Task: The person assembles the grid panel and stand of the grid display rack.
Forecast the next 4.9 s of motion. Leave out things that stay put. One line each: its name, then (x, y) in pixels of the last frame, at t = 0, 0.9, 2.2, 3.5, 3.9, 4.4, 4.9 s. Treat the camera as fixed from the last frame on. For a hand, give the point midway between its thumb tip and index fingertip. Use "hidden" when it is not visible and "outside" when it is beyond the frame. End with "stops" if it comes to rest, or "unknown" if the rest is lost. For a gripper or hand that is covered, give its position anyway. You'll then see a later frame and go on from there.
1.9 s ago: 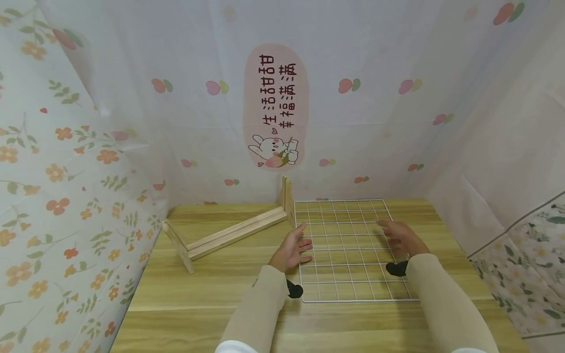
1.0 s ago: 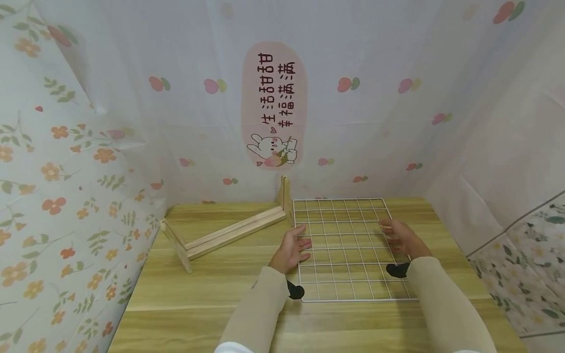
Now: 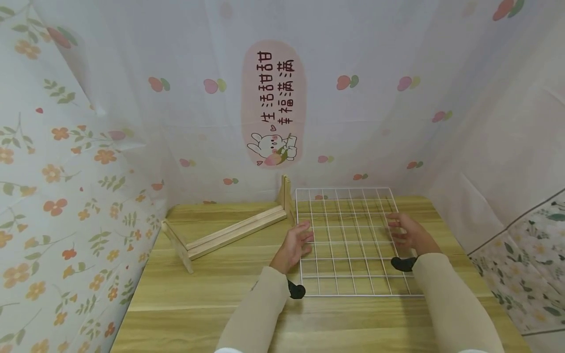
white wire grid panel: (352, 240) (354, 234) (354, 227) (353, 213) (353, 208) stops
left hand: (313, 224) (311, 221) (313, 216) (311, 208) (309, 205) stops
right hand: (391, 217) (393, 214) (400, 211) (405, 200) (405, 197) stops

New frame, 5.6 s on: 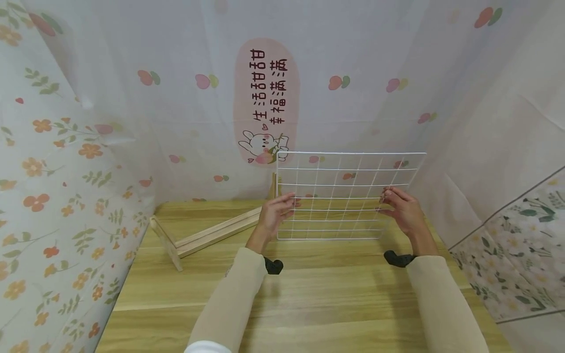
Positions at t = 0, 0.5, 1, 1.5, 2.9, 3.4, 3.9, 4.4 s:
left hand: (296, 198) (296, 198) (296, 199) (294, 200) (252, 201) (231, 198) (213, 197) (189, 201)

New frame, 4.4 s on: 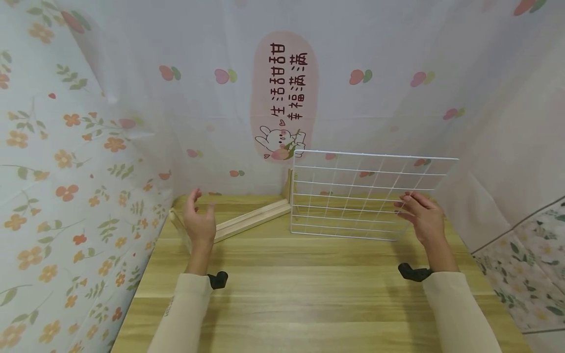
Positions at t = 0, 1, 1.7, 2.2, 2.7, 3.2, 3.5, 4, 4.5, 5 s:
left hand: (207, 196) (180, 202) (173, 210) (174, 217) (175, 218) (176, 218) (176, 218) (175, 217) (179, 214) (183, 211)

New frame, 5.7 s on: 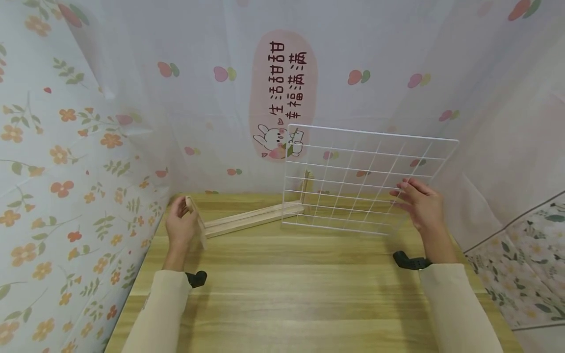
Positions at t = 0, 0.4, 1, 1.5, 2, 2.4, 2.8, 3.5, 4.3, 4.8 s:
white wire grid panel: (357, 184) (354, 182) (352, 175) (346, 169) (338, 165) (328, 161) (319, 160) (314, 160) (306, 154) (303, 151)
wooden rack stand: (253, 219) (260, 219) (270, 219) (277, 220) (284, 220) (289, 220) stops
left hand: (192, 204) (199, 202) (210, 200) (219, 197) (226, 195) (231, 193) (232, 193) (229, 186) (226, 143) (225, 142)
right hand: (407, 182) (405, 178) (405, 170) (399, 165) (394, 157) (385, 151) (379, 150) (373, 149) (364, 144) (362, 142)

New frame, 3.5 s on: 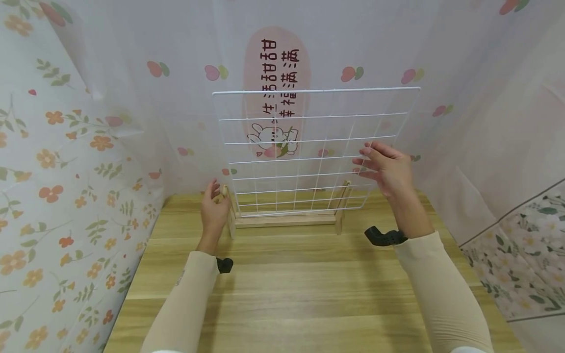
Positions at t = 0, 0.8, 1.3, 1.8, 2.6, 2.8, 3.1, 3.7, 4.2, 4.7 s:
white wire grid panel: (309, 159) (300, 153) (297, 150) (295, 148) (290, 141) (289, 141) (289, 140) (288, 130) stops
left hand: (224, 187) (218, 143) (218, 143) (217, 142) (212, 138) (212, 137) (211, 135) (207, 125) (205, 120) (208, 120)
right hand: (368, 147) (358, 142) (356, 140) (356, 136) (381, 120) (380, 119) (381, 118) (383, 107) stops

